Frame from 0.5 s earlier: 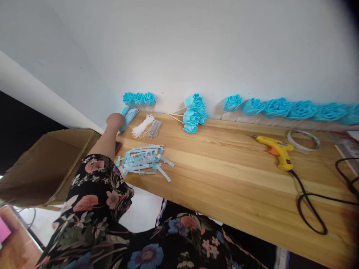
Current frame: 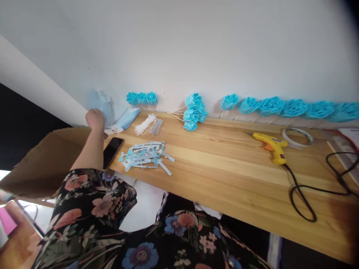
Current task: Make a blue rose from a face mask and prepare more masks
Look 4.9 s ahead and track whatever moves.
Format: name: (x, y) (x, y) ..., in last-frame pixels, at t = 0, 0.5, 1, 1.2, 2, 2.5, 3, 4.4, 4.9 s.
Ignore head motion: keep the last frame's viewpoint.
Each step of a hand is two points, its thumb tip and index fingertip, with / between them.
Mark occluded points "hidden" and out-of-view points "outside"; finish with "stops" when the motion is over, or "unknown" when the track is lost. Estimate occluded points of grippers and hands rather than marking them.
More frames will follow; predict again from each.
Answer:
stack of blue face masks: (103, 107) (178, 125) (228, 140) (230, 140) (213, 136) (217, 138) (220, 137) (219, 167) (215, 139)
yellow hot glue gun: (273, 146) (273, 146) (273, 146) (273, 146) (283, 158) (342, 168) (338, 170) stops
left hand: (95, 110)/(96, 113) (166, 124)/(169, 122) (230, 144)/(225, 136) (228, 143)/(224, 138) (216, 139)/(211, 133) (218, 140)/(214, 134) (221, 139)/(217, 136) unknown

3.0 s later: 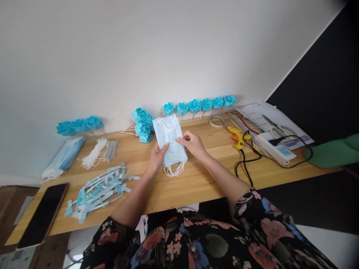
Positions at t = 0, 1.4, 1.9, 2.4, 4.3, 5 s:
stack of blue face masks: (170, 140) (178, 165) (167, 143) (157, 136) (176, 149) (179, 146)
thin white tape roll: (217, 121) (217, 121) (217, 121) (217, 121) (213, 122) (209, 122)
right hand: (175, 139)/(183, 142) (193, 134)/(191, 130) (185, 141)/(180, 140) (182, 144)/(183, 151) (211, 125)/(209, 127) (185, 142)/(182, 145)

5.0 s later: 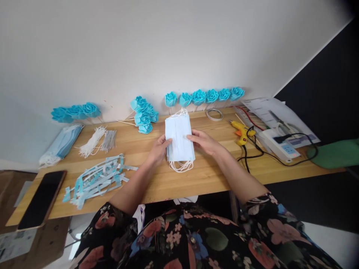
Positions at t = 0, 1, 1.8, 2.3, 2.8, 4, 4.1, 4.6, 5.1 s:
stack of blue face masks: (179, 138) (175, 139) (176, 140) (157, 128) (146, 124) (147, 123) (148, 123) (172, 136) (167, 134)
single blue face mask: hidden hidden hidden hidden hidden (203, 126) (196, 136) hidden hidden
single blue face mask: hidden hidden hidden hidden hidden hidden hidden (172, 136) (191, 126)
left hand: (175, 139)/(173, 135) (163, 132)/(173, 131) (171, 137)/(173, 135) (150, 127)/(152, 124) (139, 123)/(144, 119) (139, 123)/(144, 119) (139, 123)/(145, 119) (168, 133)/(172, 130) (161, 131)/(163, 127)
right hand: (186, 135)/(183, 138) (192, 140)/(201, 149) (184, 134)/(191, 141) unknown

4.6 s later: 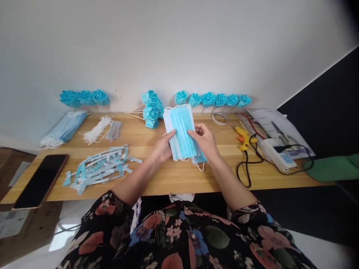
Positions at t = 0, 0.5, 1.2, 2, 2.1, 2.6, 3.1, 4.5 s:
stack of blue face masks: (179, 132) (174, 131) (178, 131) (173, 133) (171, 132) (178, 135) (186, 140) (184, 133)
single blue face mask: (183, 131) (210, 121) (201, 149) (201, 149) (201, 149) hidden hidden hidden
single blue face mask: hidden hidden hidden (233, 114) (235, 116) (202, 149) hidden hidden
left hand: (176, 130)/(179, 127) (169, 126)/(171, 123) (173, 127)/(176, 126) (168, 127)/(170, 126) (165, 126)/(168, 124) (170, 127)/(176, 126) (178, 131)/(184, 130) (175, 127)/(180, 126)
right hand: (187, 130)/(190, 128) (220, 116)/(216, 117) (195, 132)/(195, 124) (241, 113)/(243, 107) (244, 114)/(244, 107) (202, 133)/(203, 126) (195, 132)/(199, 140) (188, 139)/(184, 127)

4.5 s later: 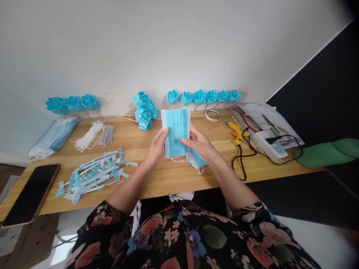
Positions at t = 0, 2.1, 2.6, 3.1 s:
stack of blue face masks: (176, 132) (60, 126) (52, 137) (52, 137)
small stack of blue face masks: (197, 158) (197, 158) (197, 158) (195, 144)
left hand: (167, 127)/(173, 126) (66, 133)/(63, 132) (113, 132)/(116, 129) (183, 144)/(174, 133)
right hand: (181, 138)/(177, 127) (236, 150)/(232, 143) (204, 142)/(203, 142) (192, 139)/(194, 141)

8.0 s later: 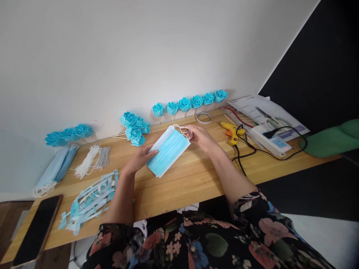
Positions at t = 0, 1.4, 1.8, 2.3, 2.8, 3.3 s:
small stack of blue face masks: (169, 151) (175, 135) (189, 125) (186, 126) (175, 136) (172, 140)
left hand: (160, 151)/(161, 151) (169, 147)/(166, 142) (168, 148)/(171, 144) (160, 141)/(162, 138) (166, 147)/(164, 148) (165, 148)/(163, 149)
right hand: (187, 126)/(181, 129) (169, 143)/(170, 141) (182, 128)/(184, 126) (179, 132)/(180, 128) (175, 142)/(172, 143) (171, 147)/(171, 147)

